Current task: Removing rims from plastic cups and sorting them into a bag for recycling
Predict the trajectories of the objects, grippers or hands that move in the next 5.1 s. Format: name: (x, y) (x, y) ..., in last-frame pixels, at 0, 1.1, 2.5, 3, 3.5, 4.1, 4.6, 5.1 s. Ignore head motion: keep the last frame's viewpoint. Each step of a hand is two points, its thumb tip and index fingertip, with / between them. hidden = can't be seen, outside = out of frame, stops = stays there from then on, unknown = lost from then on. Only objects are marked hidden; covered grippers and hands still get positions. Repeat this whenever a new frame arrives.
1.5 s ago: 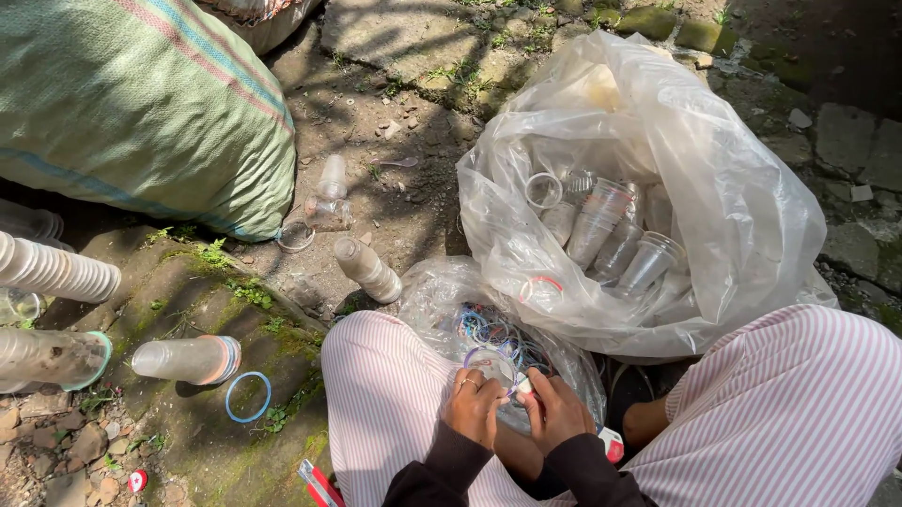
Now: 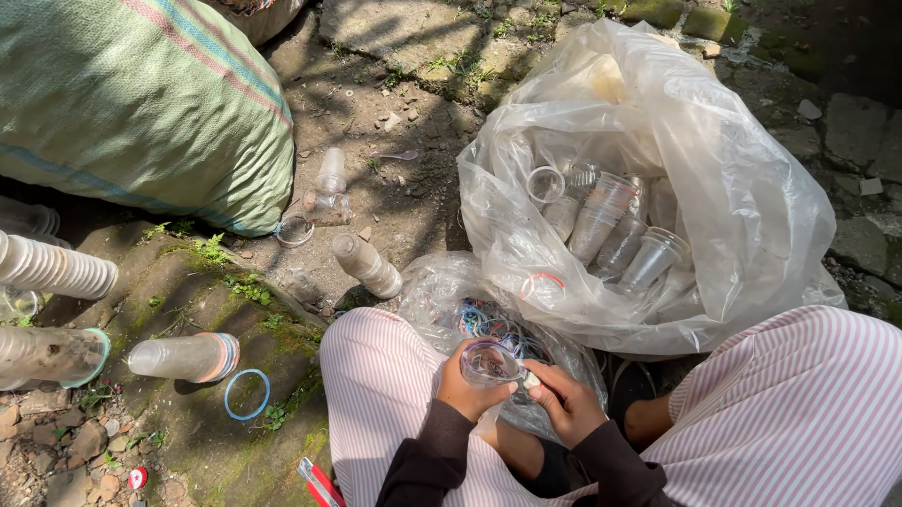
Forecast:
clear plastic cup with printed label: (488, 375) (500, 403) (501, 392) (511, 395) (497, 391) (495, 410) (499, 417) (495, 397)
red and white cutter knife: (528, 377) (537, 379) (542, 376) (540, 378) (537, 380) (534, 390) (531, 385) (542, 401)
purple cup rim: (489, 363) (505, 372) (509, 366) (506, 374) (498, 361) (506, 373) hidden hidden
left hand: (511, 389)/(494, 345) (516, 399)/(506, 349) (518, 393)/(494, 343) (520, 384)/(485, 339) (492, 364)/(493, 362) (505, 379)/(505, 373) (503, 378)/(501, 383) (473, 352)/(471, 351)
right hand: (534, 393)/(525, 365) (543, 388)/(532, 361) (548, 388)/(534, 354) (544, 390)/(532, 355) (537, 396)/(527, 360) (544, 403)/(527, 376) (539, 395)/(520, 372) (522, 423)/(520, 379)

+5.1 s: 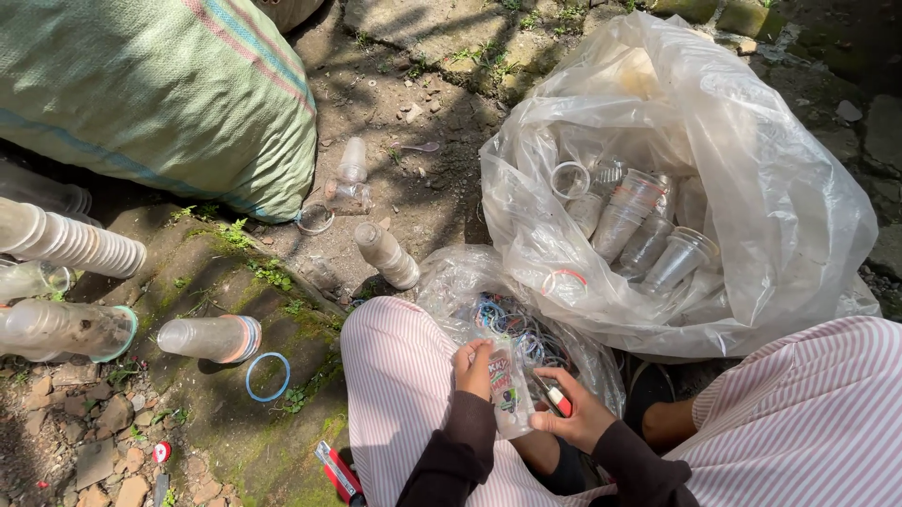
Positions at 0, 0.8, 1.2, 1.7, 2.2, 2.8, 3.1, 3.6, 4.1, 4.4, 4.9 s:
clear plastic cup with printed label: (507, 392) (365, 245) (362, 201) (365, 237) (373, 230) stops
red and white cutter knife: (555, 397) (578, 377) (563, 382) (564, 374) (698, 229) (654, 315) (737, 305) (832, 304) (618, 357) (563, 373) (557, 372)
clear plastic cup with yellow rim: (682, 255) (682, 255) (682, 255) (682, 255) (669, 245) (609, 276) (668, 290) (749, 237) (532, 328) (505, 365) (513, 375)
plain clear plastic cup: (674, 265) (674, 265) (674, 265) (674, 265) (660, 257) (597, 291) (646, 309) (642, 250) (676, 248) stops
left hand: (487, 346)/(484, 345) (381, 263)/(347, 248) (380, 221)/(357, 223) (388, 232)/(360, 223) (456, 283)/(432, 258) (616, 324)/(582, 273) (650, 337)/(623, 305) (630, 255)/(607, 240) (556, 361)/(527, 307) (491, 335)/(486, 335) (506, 338)/(495, 342)
right hand: (535, 419)/(534, 375) (554, 382)/(554, 364) (541, 387)/(546, 371) (545, 374)/(545, 365) (680, 243)/(682, 241) (634, 292)/(635, 284) (703, 286)/(708, 286) (790, 270)/(796, 267) (593, 369)/(593, 343) (559, 382)/(569, 366) (552, 377)/(568, 366)

